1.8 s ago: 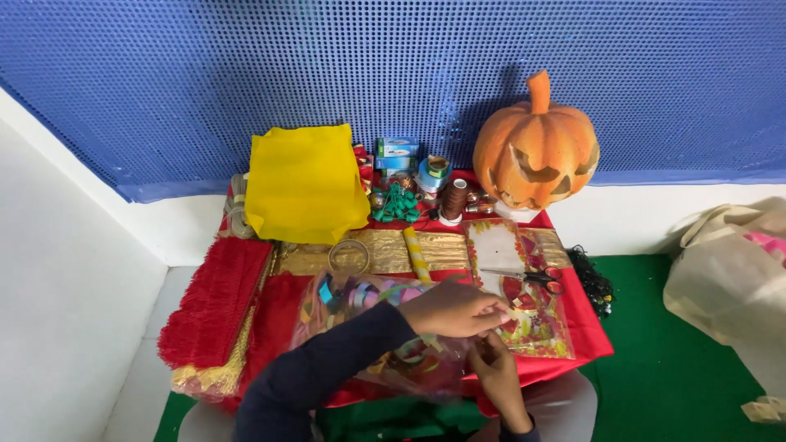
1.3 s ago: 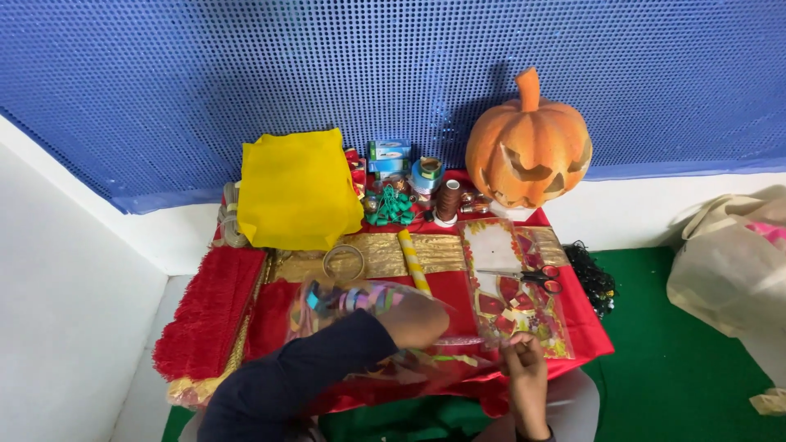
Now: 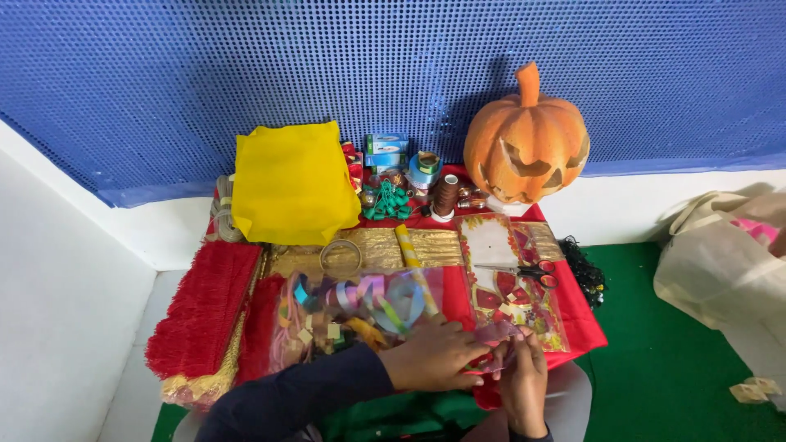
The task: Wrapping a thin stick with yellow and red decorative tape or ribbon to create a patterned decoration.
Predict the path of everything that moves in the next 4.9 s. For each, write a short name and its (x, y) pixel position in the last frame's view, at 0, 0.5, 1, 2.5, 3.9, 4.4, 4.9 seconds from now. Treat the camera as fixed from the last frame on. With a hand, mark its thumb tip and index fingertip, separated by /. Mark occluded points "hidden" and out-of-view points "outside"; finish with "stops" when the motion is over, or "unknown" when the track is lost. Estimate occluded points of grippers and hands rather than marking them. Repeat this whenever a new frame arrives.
clear plastic bag of ribbons: (354, 317) (354, 317) (354, 317) (323, 298) (233, 306) (249, 311) (232, 320)
pink sheer ribbon: (495, 335) (495, 330) (511, 328) (591, 390) (536, 369) (479, 343) (429, 234)
left hand: (481, 384)/(488, 351) (473, 360)/(458, 363) (431, 341)/(423, 344) (399, 303)/(414, 300) (94, 286)/(79, 281) (212, 272)/(173, 252) (419, 212)/(420, 203)
right hand: (516, 333)/(508, 333) (525, 333)/(519, 338) (557, 335)/(551, 338) (673, 391)/(693, 401) (591, 338)/(631, 313) (498, 280)/(496, 268) (439, 219)/(436, 206)

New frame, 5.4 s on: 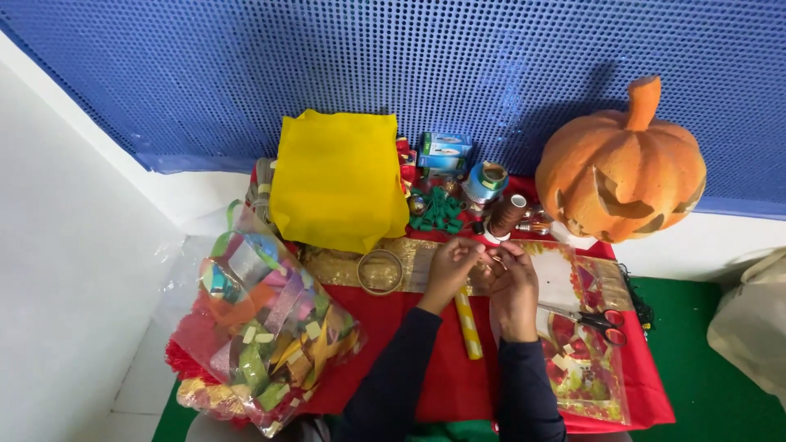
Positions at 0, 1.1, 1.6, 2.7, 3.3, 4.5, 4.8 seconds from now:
left hand: (485, 251)/(480, 245) (471, 253)/(463, 218) (471, 257)/(461, 219) (478, 256)/(465, 226) (479, 259)/(468, 224) (484, 256)/(486, 252) (483, 259)/(486, 255)
right hand: (508, 256)/(506, 243) (499, 252)/(501, 241) (484, 259)/(483, 253) (495, 255)/(492, 246) stops

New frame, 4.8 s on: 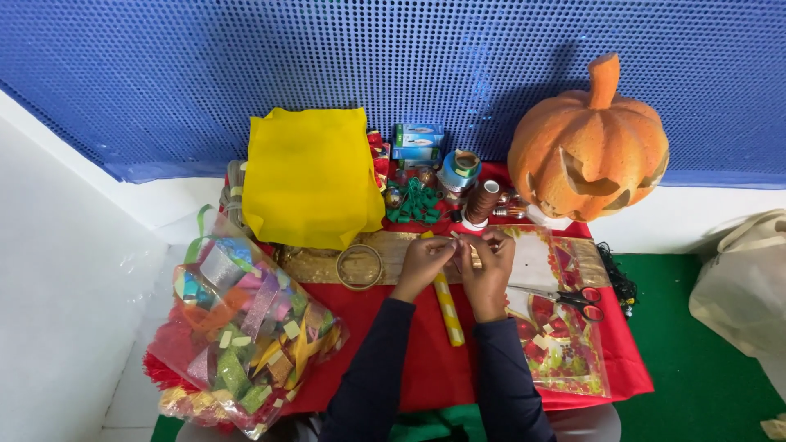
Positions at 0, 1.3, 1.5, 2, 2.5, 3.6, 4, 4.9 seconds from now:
pink sheer ribbon: (459, 258) (461, 257) (458, 258) (454, 258) (452, 258) (460, 261) (465, 267) (468, 275)
left hand: (458, 246)/(461, 242) (457, 246)/(462, 244) (454, 245)/(459, 243) (451, 243)/(455, 239) (449, 243)/(453, 239) (437, 229)/(447, 243) (448, 249)/(420, 258) (436, 237)/(447, 244)
right hand: (465, 239)/(464, 237) (477, 240)/(476, 237) (464, 241)/(463, 240) (459, 243)/(457, 241) (457, 244)/(455, 240) (471, 237)/(471, 235) (477, 233)/(478, 233) (481, 235)/(479, 237)

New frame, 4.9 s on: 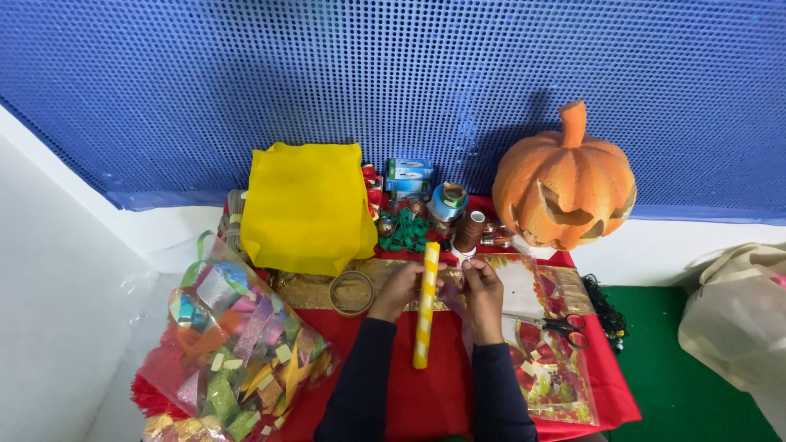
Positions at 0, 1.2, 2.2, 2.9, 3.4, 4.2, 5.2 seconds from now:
pink sheer ribbon: (457, 301) (468, 324) stops
left hand: (427, 264)/(437, 271) (459, 276)/(454, 267) (457, 282)/(464, 270) (458, 274)/(464, 276) (441, 262)/(456, 288) (445, 264)/(458, 288) (465, 281)/(462, 292)
right hand: (469, 262)/(467, 264) (472, 267)/(475, 258) (462, 278)/(465, 265) stops

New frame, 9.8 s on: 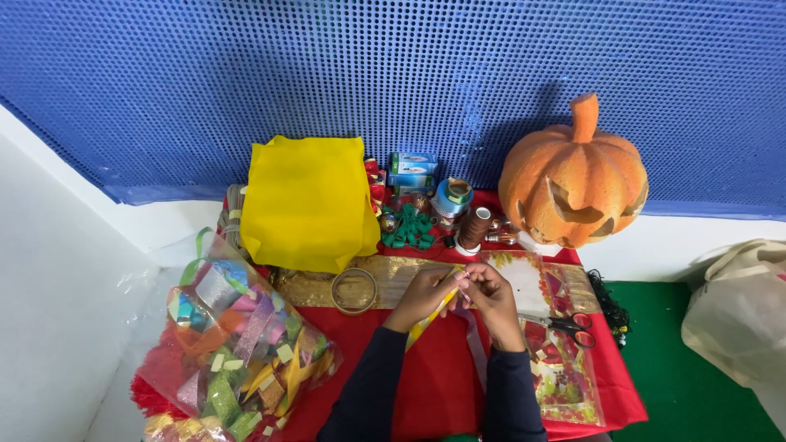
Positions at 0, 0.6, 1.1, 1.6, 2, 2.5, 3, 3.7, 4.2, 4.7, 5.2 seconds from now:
left hand: (466, 272)/(467, 287) (463, 269)/(463, 288) (462, 266)/(460, 286) (460, 269)/(457, 288) (464, 272)/(461, 289) (456, 266)/(458, 286) (458, 270)/(461, 288) (460, 292)/(454, 269) (456, 278)/(454, 265) (453, 274)/(455, 266) (453, 271)/(455, 254)
right hand: (460, 282)/(461, 271) (457, 283)/(459, 272) (457, 282)/(459, 271) (458, 283)/(459, 272) (456, 282)/(458, 271) (457, 283)/(458, 272) (458, 282)/(459, 271) (471, 271)/(474, 258) (475, 269)/(480, 252) (472, 270)/(480, 251) (469, 270)/(478, 246)

